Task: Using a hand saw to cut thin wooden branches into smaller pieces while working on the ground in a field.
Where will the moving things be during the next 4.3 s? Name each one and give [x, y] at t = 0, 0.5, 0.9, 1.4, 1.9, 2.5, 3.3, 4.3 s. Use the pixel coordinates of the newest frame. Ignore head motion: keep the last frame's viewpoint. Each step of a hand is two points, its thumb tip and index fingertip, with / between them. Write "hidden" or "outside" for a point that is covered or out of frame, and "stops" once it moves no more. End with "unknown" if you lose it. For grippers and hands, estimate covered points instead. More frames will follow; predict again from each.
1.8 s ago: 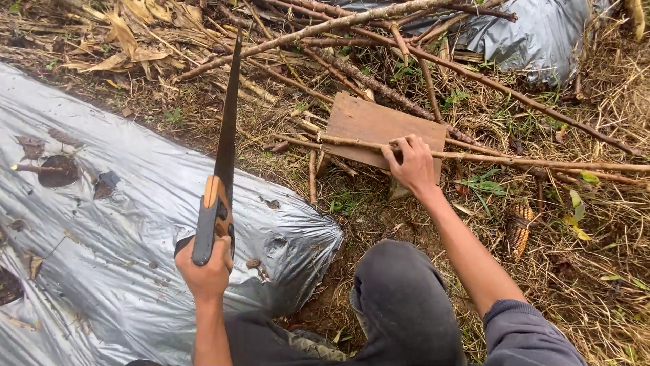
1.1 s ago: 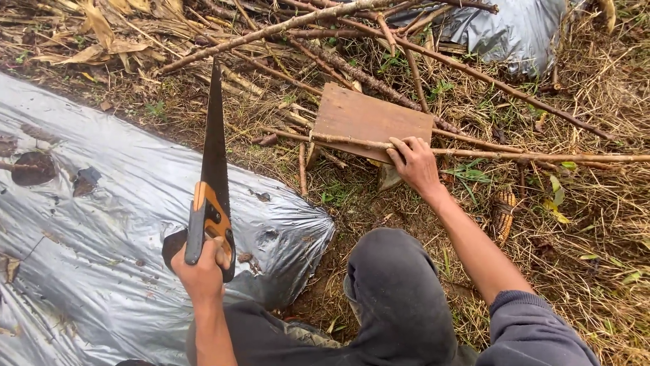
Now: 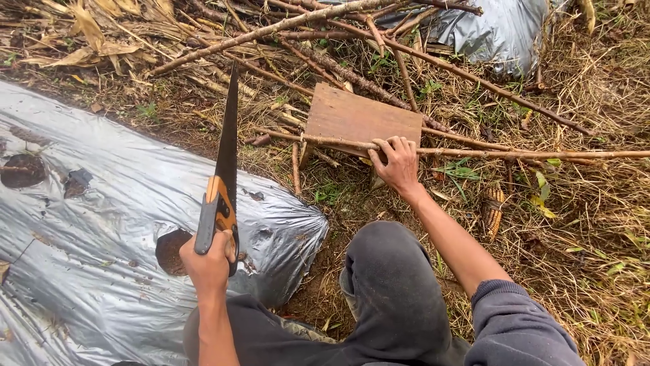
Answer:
hand saw with orange and grey handle: [222, 183] [227, 178] [251, 174] [308, 172] [314, 176] [314, 179] [302, 219] [299, 173]
long thin light-brown branch: [472, 154] [440, 139] [429, 137] [429, 137] [435, 137] [440, 139] [428, 140] [431, 144]
left hand: [228, 234]/[231, 257] [236, 229]/[239, 250] [269, 236]/[267, 251] [316, 238]/[315, 253] [331, 245]/[327, 260] [329, 251]/[325, 264] [317, 284]/[316, 291] [312, 233]/[308, 253]
right hand: [370, 148]/[374, 140] [326, 129]/[329, 122] [314, 129]/[323, 124] [315, 128]/[327, 126] [314, 125]/[328, 128] [316, 129]/[329, 128] [310, 129]/[325, 133] [308, 129]/[322, 132]

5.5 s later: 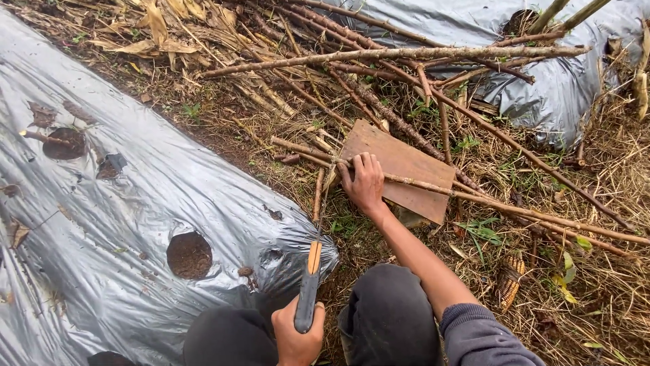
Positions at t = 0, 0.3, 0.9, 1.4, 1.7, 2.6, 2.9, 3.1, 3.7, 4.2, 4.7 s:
hand saw with orange and grey handle: [317, 239] [326, 190] [325, 194] [318, 224] [322, 213] [310, 262] [317, 225] [331, 183] [330, 188] [314, 233] [314, 244]
long thin light-brown branch: [459, 194] [460, 196] [461, 195] [451, 194] [459, 193] [457, 195] [452, 193] [462, 196] [459, 195] [451, 190] [489, 195]
left hand: [318, 306]/[313, 321] [327, 251]/[323, 265] [322, 255]/[314, 274] [317, 289]/[310, 305] [320, 279]/[312, 295] [309, 335]/[307, 331] [312, 290]/[303, 308] [322, 240]/[316, 258] [325, 242]/[316, 258] [313, 299]/[307, 314] [308, 307]/[310, 319]

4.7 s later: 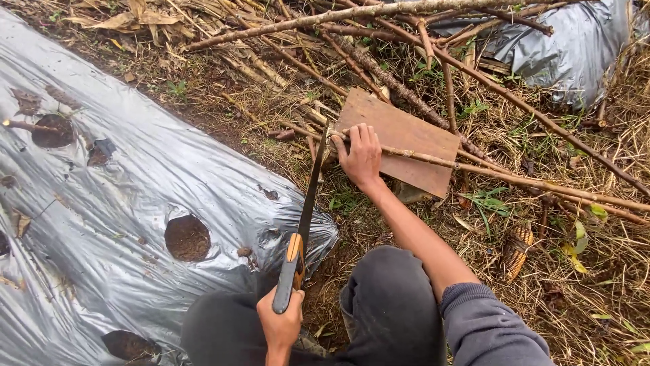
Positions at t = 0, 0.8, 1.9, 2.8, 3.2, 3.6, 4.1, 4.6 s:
hand saw with orange and grey handle: [302, 229] outside outside [91, 227] [83, 206] [107, 188] [111, 201] [263, 193]
long thin light-brown branch: [485, 172] [407, 156] [370, 124] [476, 193] [457, 195] [448, 134] [428, 115] [441, 111]
left hand: [298, 293]/[299, 305] outside outside [173, 253]/[177, 265] [171, 247]/[177, 257] [184, 233]/[189, 243] [194, 248]/[201, 261] [307, 257]/[307, 259]
right hand: [334, 132]/[348, 137] [347, 138]/[363, 128] [365, 124]/[381, 126] [389, 171]/[406, 170] [378, 176]/[402, 180] [361, 150]/[380, 139] [335, 146]/[342, 140] [321, 148]/[330, 142]

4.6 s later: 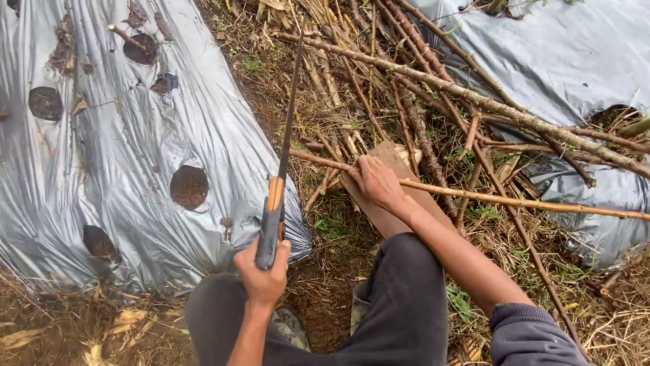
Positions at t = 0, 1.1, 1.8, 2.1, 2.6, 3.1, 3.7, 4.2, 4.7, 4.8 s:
hand saw with orange and grey handle: [279, 178] [315, 221] [322, 241] [327, 227] [339, 221] [343, 217] [319, 216] [326, 238] [319, 251] [325, 233]
long thin light-brown branch: [467, 194] [460, 193] [456, 187] [435, 188] [421, 177] [390, 161] [414, 165] [455, 184] [466, 189] [469, 190]
left hand: [283, 244]/[283, 246] [322, 282]/[316, 300] [331, 308]/[321, 327] [339, 296]/[330, 313] [350, 288]/[341, 306] [347, 282]/[345, 297] [336, 291]/[324, 308] [329, 309]/[323, 321] [318, 331]/[311, 340] [324, 306]/[316, 320]
right hand: [351, 169]/[361, 169] [337, 167]/[346, 165] [344, 164]/[354, 164] [363, 166]/[371, 164] [372, 161]/[382, 160] [376, 158]/[385, 155] [364, 152]/[377, 150] [356, 159]/[366, 164] [351, 163]/[361, 167] [350, 163]/[361, 167]

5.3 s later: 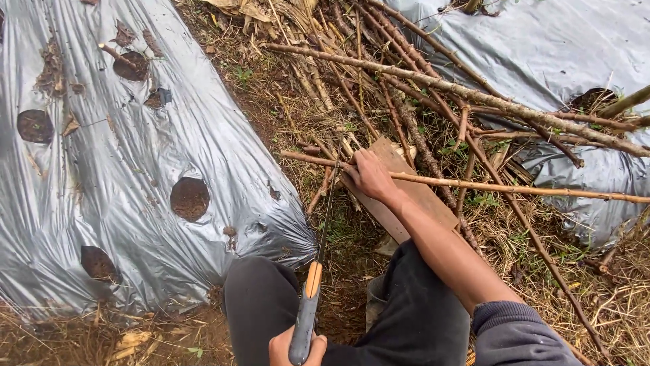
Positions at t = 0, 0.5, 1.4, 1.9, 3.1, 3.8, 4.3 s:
hand saw with orange and grey handle: [318, 259] [328, 202] [317, 253] [328, 203] [324, 199] [326, 191] [314, 251]
long thin light-brown branch: [464, 183] [470, 185] [460, 185] [475, 191] [468, 187] [464, 184] [459, 186]
left hand: [319, 341]/[313, 349] [328, 266]/[323, 278] [317, 332]/[310, 344] [329, 264]/[318, 281] [326, 260]/[319, 273] [326, 249]/[320, 264] [317, 325]/[312, 335]

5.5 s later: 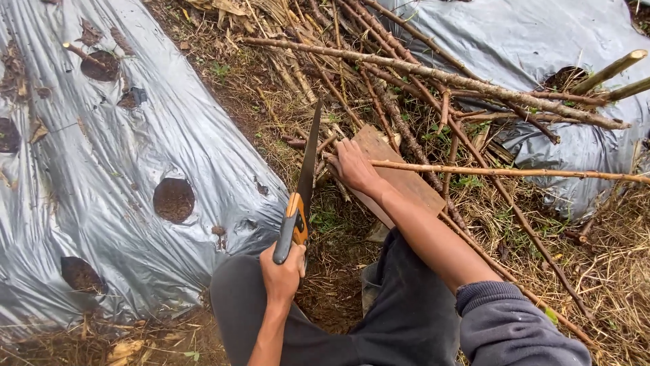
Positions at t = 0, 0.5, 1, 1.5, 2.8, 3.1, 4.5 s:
hand saw with orange and grey handle: [302, 195] [243, 161] [243, 158] [244, 161] [321, 187] [328, 198] [326, 189]
long thin light-brown branch: [487, 171] [482, 162] [459, 154] [457, 154] [460, 155] [455, 159] [467, 161]
left hand: [302, 247]/[301, 267] [252, 193]/[254, 211] [255, 190]/[257, 205] [255, 194]/[255, 211] [338, 251]/[338, 261] [343, 253]/[340, 268] [339, 250]/[336, 267]
right hand: [328, 159]/[338, 155] [374, 185]/[383, 166] [338, 163]/[342, 144] [349, 163]/[348, 153] [329, 157]/[338, 153] [329, 154]/[334, 143] [332, 155]/[339, 153]

